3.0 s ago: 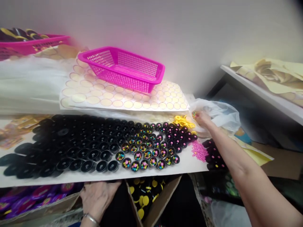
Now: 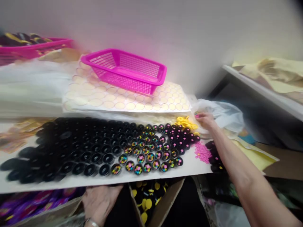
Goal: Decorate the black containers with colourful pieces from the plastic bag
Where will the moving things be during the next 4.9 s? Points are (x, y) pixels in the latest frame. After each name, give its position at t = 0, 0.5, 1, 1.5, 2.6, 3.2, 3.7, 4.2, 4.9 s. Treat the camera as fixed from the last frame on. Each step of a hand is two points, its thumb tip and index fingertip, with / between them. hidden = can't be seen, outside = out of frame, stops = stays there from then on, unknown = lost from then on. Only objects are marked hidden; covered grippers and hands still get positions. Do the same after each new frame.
small pink scoop: hidden (197, 117) (193, 115) (157, 124) (151, 129) (203, 113) (200, 115) (180, 120) (143, 139)

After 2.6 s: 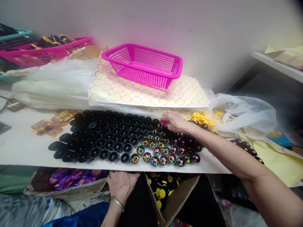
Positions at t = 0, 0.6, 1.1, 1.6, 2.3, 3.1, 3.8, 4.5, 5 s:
small pink scoop: (163, 124) (221, 108) (216, 111) (196, 115) (156, 133) (155, 132) (178, 119) (218, 113) (218, 113)
right hand: (167, 124)/(164, 127) (216, 108)/(215, 108) (215, 112)/(214, 113) (197, 119)/(198, 115) (156, 133)/(156, 136) (158, 133)/(156, 136) (178, 123)/(176, 120) (255, 151)/(252, 146) (202, 211)/(203, 215)

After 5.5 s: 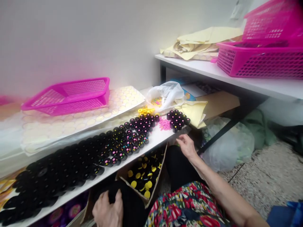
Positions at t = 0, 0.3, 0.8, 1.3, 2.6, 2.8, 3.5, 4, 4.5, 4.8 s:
round black container with beads: (146, 141) (146, 141) (146, 141) (146, 141) (146, 141) (146, 141) (146, 141) (145, 138) (154, 133) (154, 132)
yellow plastic ring with stem: hidden hidden hidden hidden hidden hidden hidden (150, 102) (157, 128) (154, 128)
left hand: (116, 190)/(110, 188) (152, 183)/(152, 178) (171, 136)/(172, 134) (177, 130)/(175, 128) (162, 142)/(161, 139) (151, 146)/(152, 143) (148, 147)/(146, 142) (146, 144)/(147, 139) (157, 135)/(158, 134) (156, 137)/(156, 135)
right hand: (178, 139)/(178, 139) (176, 134)/(176, 133) (186, 134)/(185, 133) (180, 136)/(177, 131) (155, 119)/(156, 121) (156, 107)/(155, 109) (153, 112)/(154, 111) (155, 103)/(152, 104) (158, 127)/(159, 128) (158, 131)/(158, 131)

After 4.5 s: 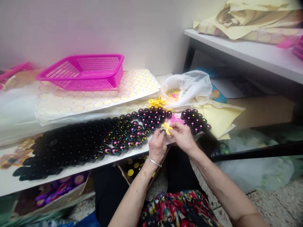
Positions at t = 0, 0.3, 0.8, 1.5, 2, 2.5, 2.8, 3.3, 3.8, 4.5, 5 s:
round black container with beads: (162, 132) (162, 133) (160, 134) (160, 134) (160, 134) (160, 134) (159, 135) (158, 137) (157, 139) (160, 137) (162, 135)
yellow plastic ring with stem: (167, 129) (164, 128) (154, 139) (151, 142) (152, 143) (151, 143) (155, 137) (161, 138) (159, 132) (160, 132) (162, 134)
yellow plastic ring with stem: (169, 131) (167, 133) (164, 127) (162, 127) (162, 128) (168, 115) (168, 111) stops
left hand: (165, 136)/(166, 134) (164, 139)/(164, 137) (156, 142)/(154, 142) (152, 143)/(151, 144) (154, 143)/(153, 145) (151, 142)/(150, 142) (155, 136)/(155, 137) (161, 134)/(162, 136) (155, 135)/(158, 138) (159, 131)/(161, 136) (160, 131)/(163, 137)
right hand: (169, 129)/(169, 129) (168, 133)/(168, 132) (171, 133)/(166, 131) (166, 130)/(163, 129) (165, 130)/(161, 128) (169, 115)/(168, 113) (158, 130)/(156, 122) (159, 141)/(157, 139) (157, 136)/(158, 132) (160, 134)/(158, 134) (163, 129)/(161, 129)

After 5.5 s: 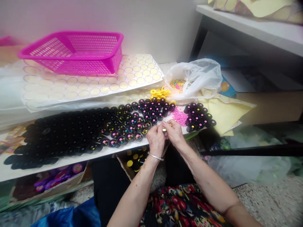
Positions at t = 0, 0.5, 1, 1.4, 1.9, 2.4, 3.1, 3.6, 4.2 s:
round black container with beads: (164, 132) (164, 130) (160, 132) (162, 138) hidden hidden hidden hidden hidden
yellow plastic ring with stem: (164, 130) (164, 128) (160, 131) (162, 138) (165, 145) (156, 172) hidden hidden hidden
left hand: (162, 124)/(165, 130) (162, 124)/(165, 128) (165, 134)/(163, 131) (166, 142)/(165, 138) (163, 150)/(167, 147) (156, 174)/(159, 167) (135, 170)/(138, 167) (143, 142)/(137, 138) (142, 140)/(138, 135)
right hand: (163, 121)/(165, 127) (163, 119)/(165, 125) (166, 133)/(164, 125) (176, 141)/(166, 137) (160, 149)/(163, 143) (151, 179)/(156, 166) (155, 143)/(155, 146) (162, 124)/(160, 125) (161, 126)/(161, 127)

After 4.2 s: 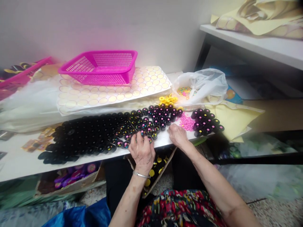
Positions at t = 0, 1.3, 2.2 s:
round black container with beads: (149, 139) (170, 141) (151, 143)
left hand: (153, 142)/(149, 138) (171, 143)/(171, 140) (154, 144)/(150, 138)
right hand: (169, 130)/(169, 132) (175, 130)/(173, 133) (166, 102)/(167, 102)

